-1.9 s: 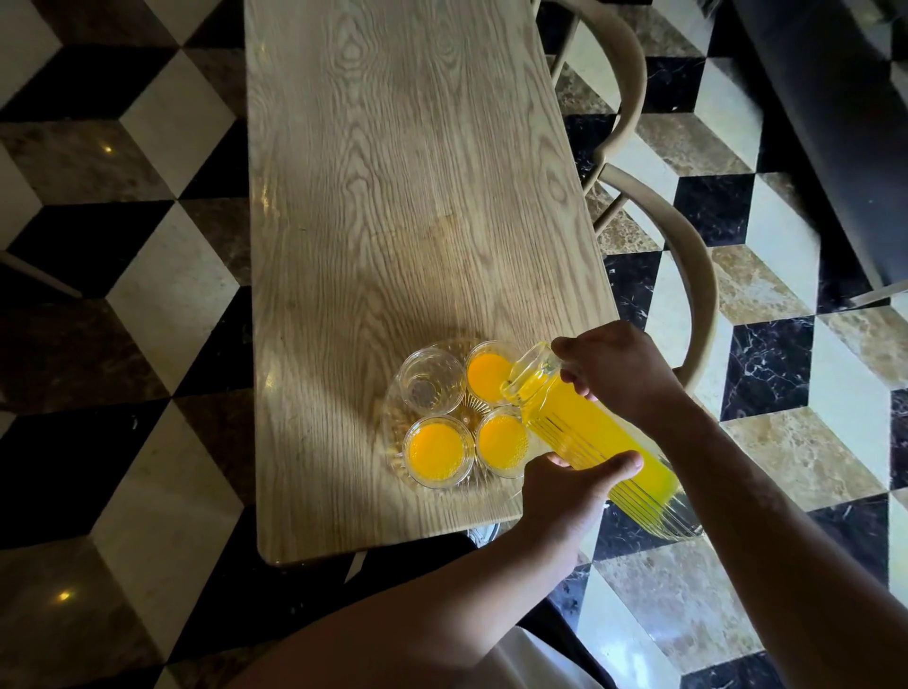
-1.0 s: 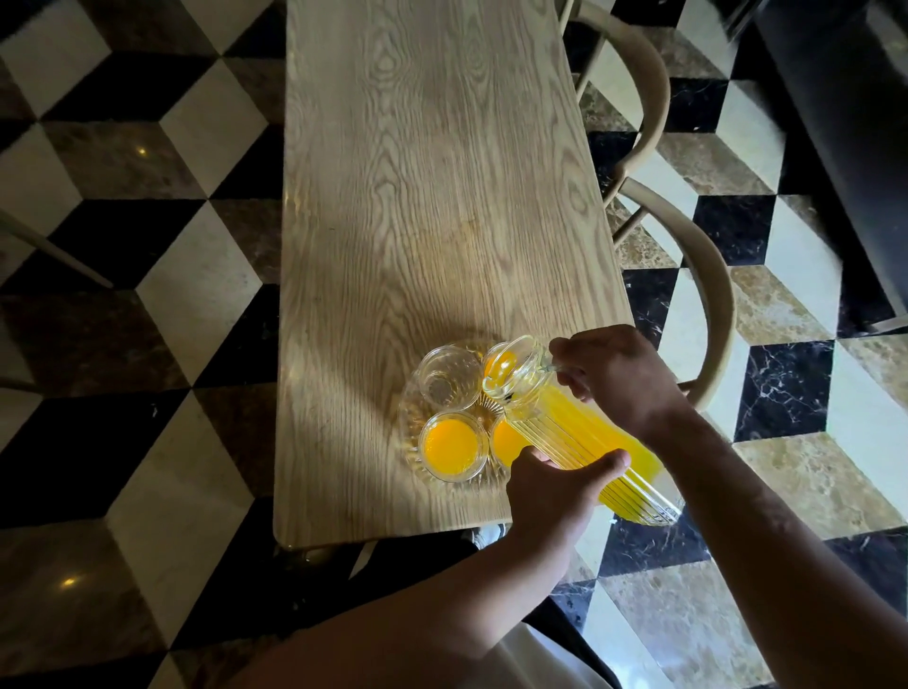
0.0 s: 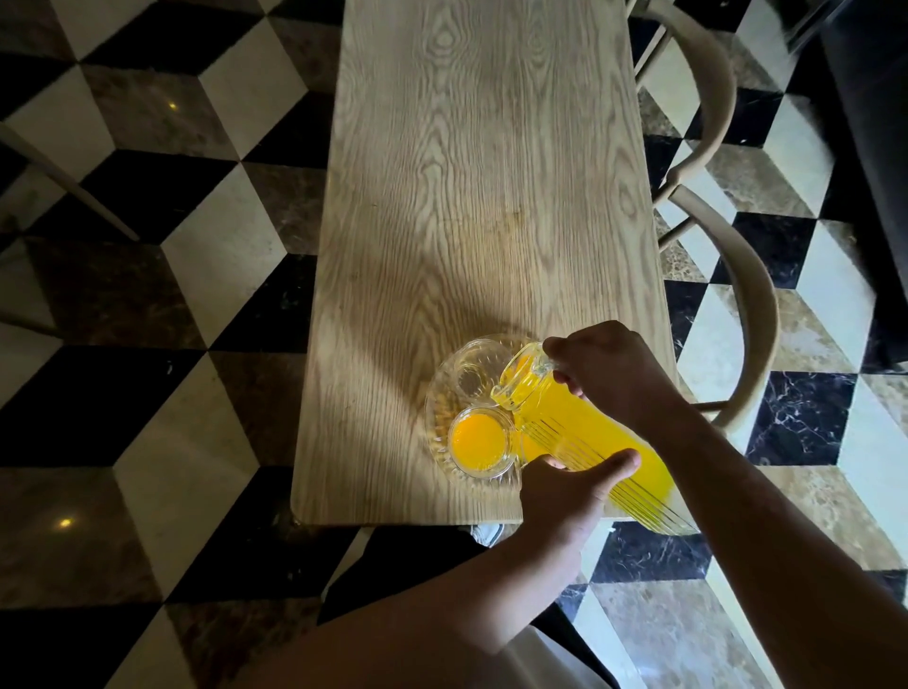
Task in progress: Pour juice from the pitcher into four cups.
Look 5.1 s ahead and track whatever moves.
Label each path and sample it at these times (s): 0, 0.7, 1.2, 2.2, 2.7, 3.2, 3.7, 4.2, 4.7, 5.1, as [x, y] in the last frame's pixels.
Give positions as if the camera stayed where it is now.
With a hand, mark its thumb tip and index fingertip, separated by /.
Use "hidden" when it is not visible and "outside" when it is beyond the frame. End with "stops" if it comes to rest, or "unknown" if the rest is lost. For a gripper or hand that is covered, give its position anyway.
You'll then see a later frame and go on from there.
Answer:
ribbed clear glass pitcher: [596, 440] [586, 428] [591, 429] [600, 427] [602, 416] [605, 414] [593, 431] [572, 549] [399, 606] [258, 423]
left hand: [649, 449]/[578, 473] [638, 430]/[594, 466] [637, 441]/[597, 472] [649, 437]/[621, 460] unknown
right hand: [548, 342]/[562, 382] [531, 329]/[543, 362] [530, 332]/[541, 358] [521, 342]/[527, 342] [512, 319]/[522, 343] [501, 322]/[504, 345] [561, 317]/[561, 373] [625, 462]/[596, 533] [441, 586]/[410, 614] [260, 363]/[243, 420]

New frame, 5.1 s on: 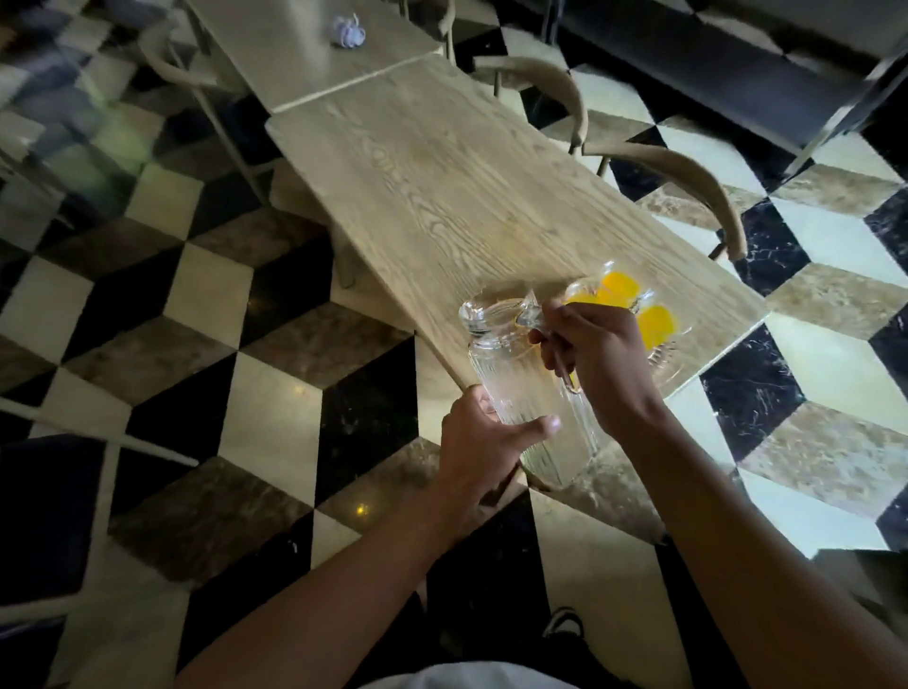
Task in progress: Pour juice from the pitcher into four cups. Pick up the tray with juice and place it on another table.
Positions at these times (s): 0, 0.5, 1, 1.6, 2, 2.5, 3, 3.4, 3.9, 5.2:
ribbed clear glass pitcher: [528, 386] [420, 312] [479, 218] [536, 169] [548, 182] [545, 189] [540, 190] stops
left hand: [560, 416]/[494, 403] [433, 356]/[414, 318] [477, 267]/[464, 256] [505, 229]/[527, 197] [512, 227]/[546, 209] [513, 222]/[547, 216] [511, 218]/[542, 216] [509, 220]/[544, 216] [503, 220]/[541, 190] [532, 282]/[537, 276]
right hand: [552, 302]/[549, 355] [444, 257]/[424, 286] [499, 177]/[483, 189] [524, 165]/[520, 170] [522, 169]/[522, 169] [512, 187]/[517, 182] [510, 192]/[514, 185] [511, 193]/[518, 189] [520, 209]/[536, 205] [637, 361]/[644, 356]

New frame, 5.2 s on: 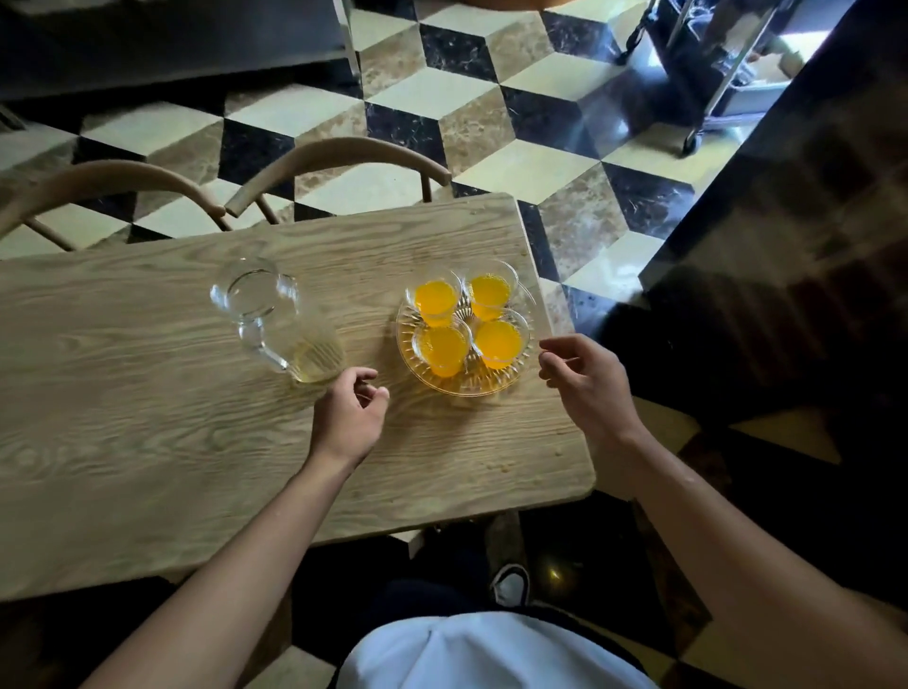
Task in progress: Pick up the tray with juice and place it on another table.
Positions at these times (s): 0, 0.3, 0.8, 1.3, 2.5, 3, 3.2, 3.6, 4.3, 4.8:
round glass tray with four cups: [465, 330] [465, 330] [465, 330] [468, 328] [470, 329] [471, 338] [469, 348] [460, 376] [439, 448] [337, 594]
left hand: [379, 388]/[373, 377] [393, 362]/[387, 353] [397, 346]/[387, 337] [397, 334]/[388, 331] [404, 345]/[405, 341] [400, 353]/[404, 343] [394, 362]/[398, 358] [372, 396]/[381, 392] [348, 520]/[356, 504] outside
right hand: [542, 354]/[539, 343] [554, 340]/[553, 334] [541, 321]/[544, 316] [533, 310]/[542, 309] [529, 317]/[533, 321] [534, 320]/[539, 325] [536, 324]/[540, 332] [530, 345]/[534, 355] [492, 372]/[500, 380] [374, 468]/[387, 472]

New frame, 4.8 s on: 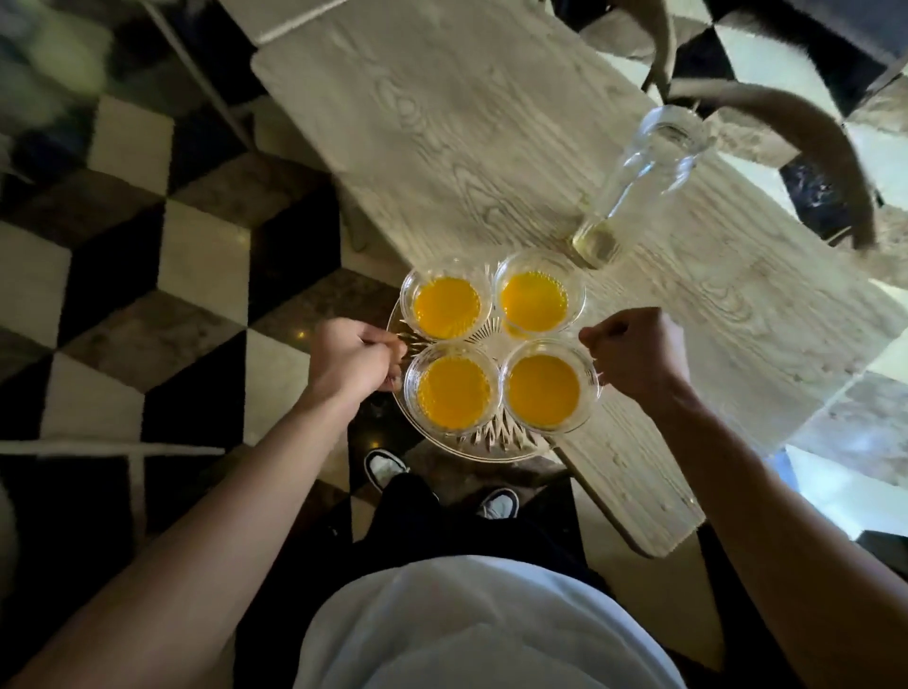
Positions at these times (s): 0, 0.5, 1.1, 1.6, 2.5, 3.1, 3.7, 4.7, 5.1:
round glass tray with four cups: [491, 358] [337, 330] [211, 296] [152, 232] [76, 119] [16, 71] outside outside outside
left hand: [394, 354]/[396, 347] [221, 366]/[240, 353] [111, 345]/[120, 336] [67, 287]/[71, 277] outside outside outside outside outside
right hand: [586, 334]/[589, 346] [410, 284]/[414, 297] [267, 238]/[280, 250] [204, 172]/[208, 179] [120, 68]/[122, 71] [62, 25]/[66, 32] outside outside outside

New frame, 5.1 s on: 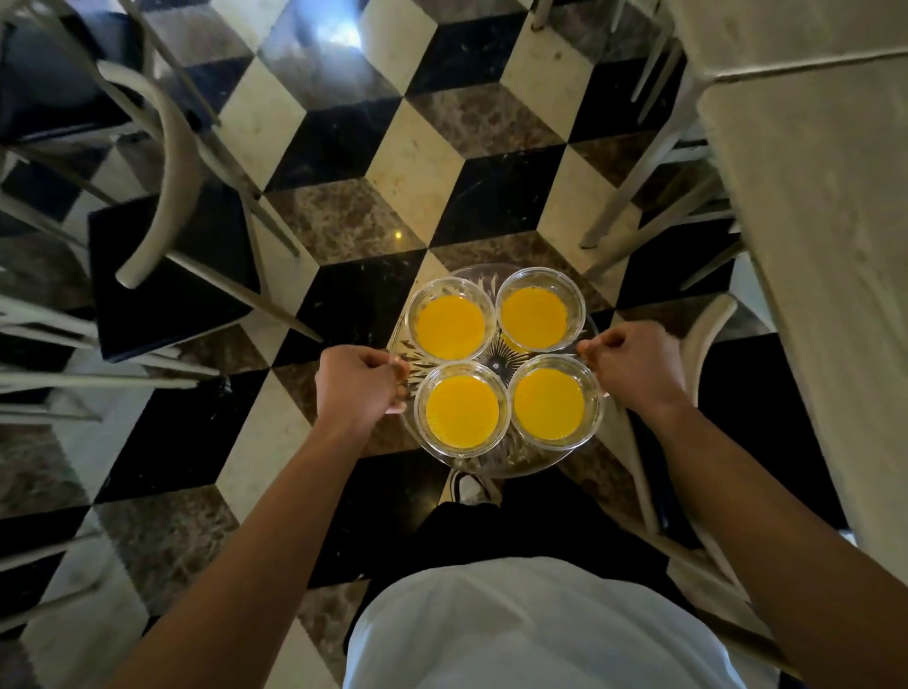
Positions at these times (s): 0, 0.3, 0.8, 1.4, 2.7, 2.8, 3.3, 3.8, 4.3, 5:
round glass tray with four cups: [497, 368] [484, 296] [479, 171] [470, 47] outside outside outside outside outside outside
left hand: [394, 367]/[403, 367] [392, 299]/[397, 297] [396, 177]/[402, 176] [393, 49]/[398, 44] outside outside outside outside outside outside
right hand: [585, 338]/[586, 353] [565, 269]/[567, 283] [555, 140]/[560, 152] [537, 27]/[542, 41] outside outside outside outside outside outside

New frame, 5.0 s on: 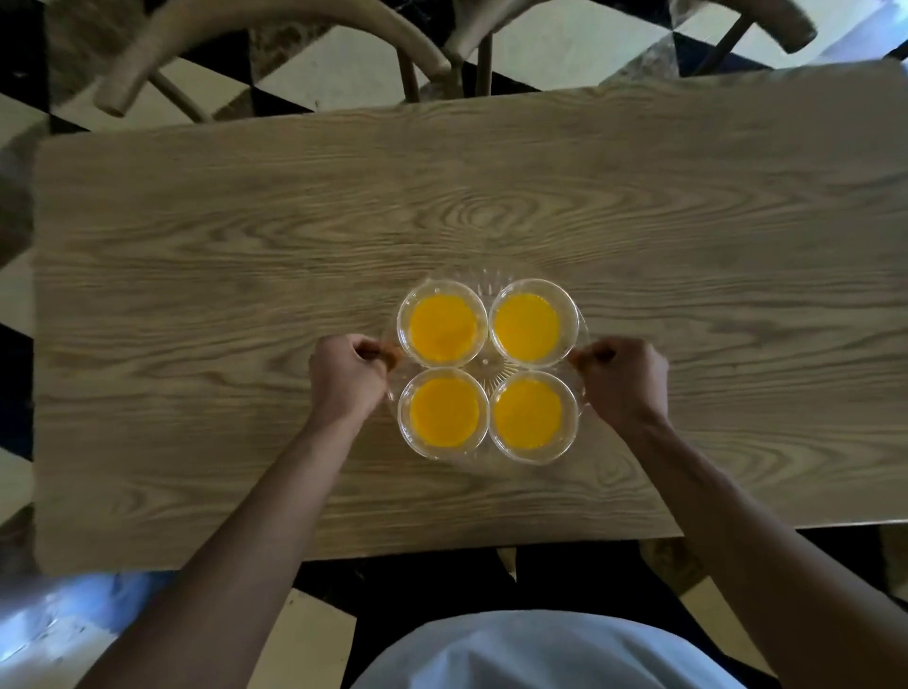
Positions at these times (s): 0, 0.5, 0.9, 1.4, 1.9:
round glass tray with four cups: [487, 368] [484, 336] [477, 332] stops
left hand: [385, 358]/[394, 353] [382, 331]/[394, 323] [380, 327]/[389, 322] [384, 325]/[393, 315] [394, 317]/[392, 313]
right hand: [575, 348]/[576, 366] [570, 324]/[570, 336] [564, 320]/[563, 331] [568, 316]/[563, 327] [569, 323]/[570, 345]

